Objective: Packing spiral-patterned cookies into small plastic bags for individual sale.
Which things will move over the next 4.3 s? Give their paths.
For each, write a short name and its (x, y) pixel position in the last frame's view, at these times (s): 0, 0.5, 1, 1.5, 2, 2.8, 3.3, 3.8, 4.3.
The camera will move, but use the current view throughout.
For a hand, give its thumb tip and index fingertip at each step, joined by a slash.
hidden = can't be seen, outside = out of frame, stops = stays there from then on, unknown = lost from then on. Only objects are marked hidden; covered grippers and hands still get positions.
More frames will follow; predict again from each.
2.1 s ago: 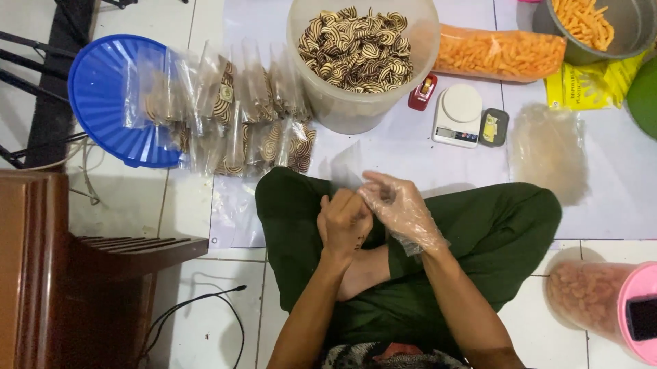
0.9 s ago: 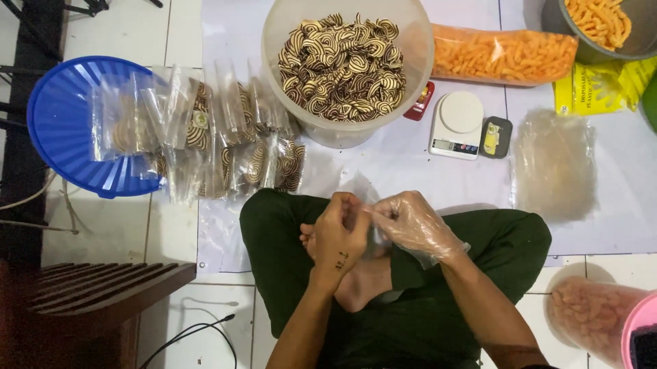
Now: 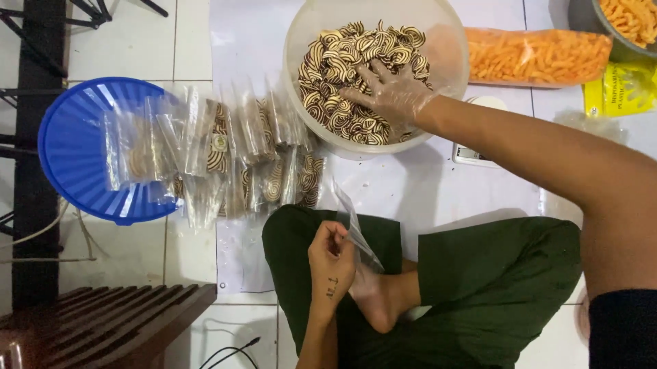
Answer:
small clear plastic bag: (354, 230) (351, 230) (352, 235) (350, 241) (329, 246) (329, 254) (308, 210) (352, 68) (359, 65)
handful of spiral cookies: hidden hidden hidden hidden hidden hidden hidden (377, 93) (401, 26)
left hand: (349, 244)/(349, 235) (345, 244)/(345, 235) (346, 246)/(346, 241) (343, 252)/(341, 235) (318, 249)/(309, 226) (318, 260)/(312, 234) (285, 199)/(259, 157) (332, 70)/(333, 14) (347, 73)/(352, 32)
right hand: (392, 148)/(341, 89) (385, 62)/(372, 27) (358, 56)/(379, 84) (370, 61)/(383, 75) (380, 70)/(377, 68) (372, 140)/(331, 99) (359, 124)/(356, 108) (381, 97)/(370, 86) (409, 37)/(416, 34)

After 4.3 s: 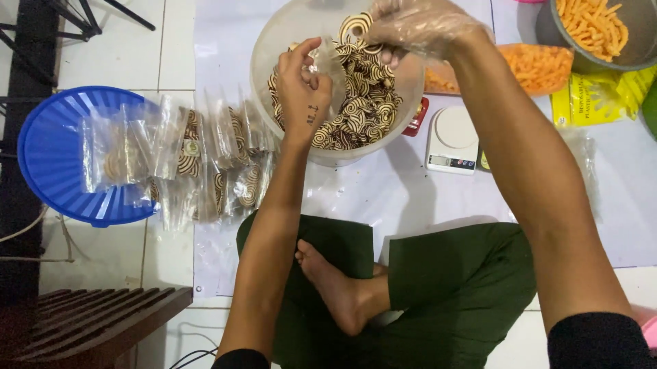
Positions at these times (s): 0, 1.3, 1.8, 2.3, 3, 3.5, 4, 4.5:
small clear plastic bag: (328, 70) (336, 73) (334, 68) (330, 70) (333, 85) (339, 91) (330, 95) (335, 85)
handful of spiral cookies: hidden hidden hidden hidden hidden (379, 70) (346, 91) hidden
left hand: (318, 77)/(319, 40) (317, 73)/(308, 39) (315, 73)/(306, 40) (310, 72)/(301, 40) (314, 91)/(313, 61) (317, 90)/(318, 65) (315, 88)/(318, 61) (310, 84)/(311, 62)
right hand: (367, 42)/(372, 39) (387, 59)/(384, 58) (375, 65)/(379, 64) (328, 80)/(348, 72) (359, 110)/(358, 98) (366, 59)/(362, 48) (333, 86)/(330, 83) (387, 43)/(382, 2)

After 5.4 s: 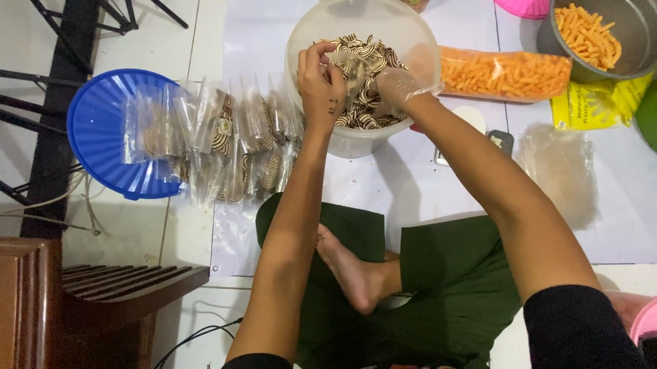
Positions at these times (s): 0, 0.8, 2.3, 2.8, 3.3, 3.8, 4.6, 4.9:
small clear plastic bag: (351, 74) (350, 76) (412, 132) (457, 186) (468, 149) (446, 144) stops
left hand: (329, 69)/(333, 46) (326, 71)/(332, 48) (408, 86)/(422, 71) (431, 141)/(432, 127) (444, 135)/(446, 130) (426, 173)/(432, 168) (424, 184)/(411, 165) (424, 184)/(408, 167)
right hand: (383, 119)/(371, 98) (394, 79)/(401, 79) (496, 133)/(494, 138) (535, 186)/(518, 180) (509, 140)/(500, 132) (464, 177)/(465, 170) (459, 181)/(473, 168) (484, 172)/(482, 164)

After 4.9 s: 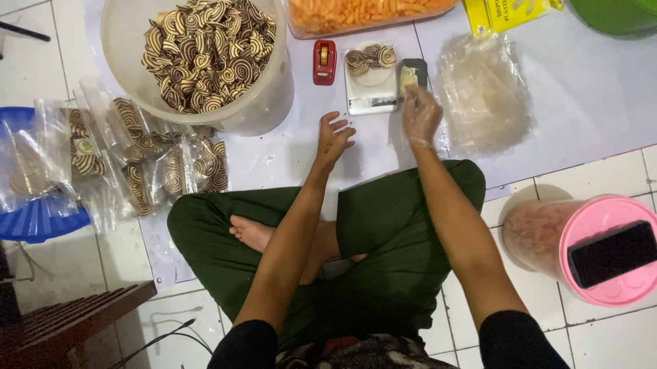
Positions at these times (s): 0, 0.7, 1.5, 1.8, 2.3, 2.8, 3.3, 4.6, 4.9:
small clear plastic bag: (372, 76) (386, 160) (301, 154) (291, 151) (286, 144) (259, 167) (289, 150) (368, 80) (370, 84)
left hand: (353, 128)/(337, 114) (359, 161)/(376, 136) (291, 192)/(284, 133) (282, 185)/(271, 131) (266, 171)/(265, 130) (221, 180)/(240, 157) (254, 165)/(268, 143) (322, 176)/(321, 168) (321, 176)/(323, 169)
right hand: (411, 96)/(406, 88) (431, 103)/(435, 71) (298, 190)/(301, 170) (285, 173)/(291, 167) (284, 137)/(279, 132) (188, 20)/(191, 14) (291, 126)/(286, 117) (385, 111)/(384, 107) (396, 115)/(389, 106)

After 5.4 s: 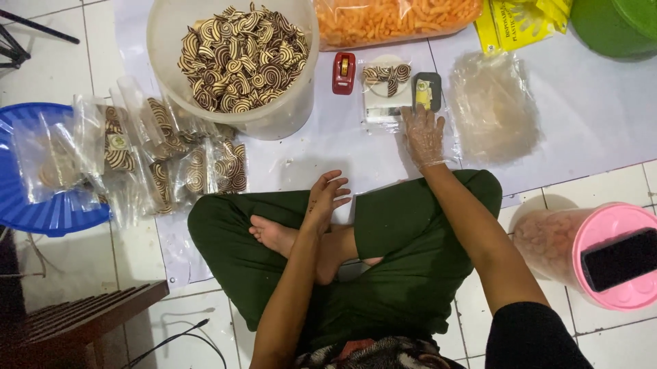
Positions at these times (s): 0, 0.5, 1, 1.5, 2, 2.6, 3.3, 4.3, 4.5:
small clear plastic bag: (387, 90) (391, 94) (359, 155) (333, 194) (331, 204) (310, 219) (308, 206) (306, 200) (310, 197)
left hand: (339, 180)/(340, 173) (339, 182)/(339, 176) (329, 194)/(335, 168) (296, 227)/(314, 189) (264, 203)/(274, 190) (277, 211)/(278, 198) (258, 209)/(265, 213) (260, 194)/(270, 191) (258, 194)/(270, 195)
right hand: (408, 134)/(405, 108) (412, 84)/(409, 88) (397, 131)/(393, 121) (371, 160)/(355, 161) (365, 196)/(351, 182) (325, 210)/(317, 190) (359, 186)/(337, 192) (342, 187)/(331, 187) (360, 186)/(344, 182)

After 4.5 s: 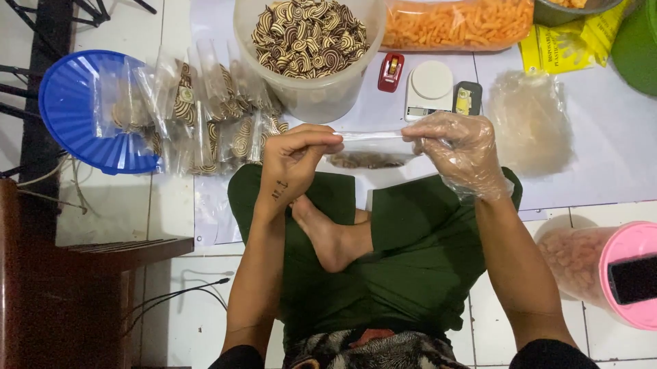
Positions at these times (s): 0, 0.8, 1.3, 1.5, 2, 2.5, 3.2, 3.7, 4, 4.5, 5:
small clear plastic bag: (368, 154) (368, 147) (366, 142) (370, 137) (373, 137) (378, 137) (370, 140) (373, 137) (367, 138) (378, 151) (500, 81)
left hand: (329, 137)/(340, 139) (329, 128)/(338, 122) (333, 128)/(333, 112) (335, 123)/(342, 117) (337, 136)/(345, 125) (334, 128)/(342, 124) (329, 121)/(337, 113) (336, 132)/(342, 122) (338, 132)/(341, 119) (359, 131)/(358, 118) (468, 221)/(461, 182)
right hand: (421, 142)/(408, 135) (409, 125)/(407, 115) (407, 127)/(407, 104) (413, 117)/(407, 110) (414, 124)/(412, 114) (419, 112)/(413, 111) (406, 123)/(404, 116) (413, 130)/(410, 121) (399, 133)/(405, 99) (384, 142)/(380, 134) (522, 74)/(522, 64)

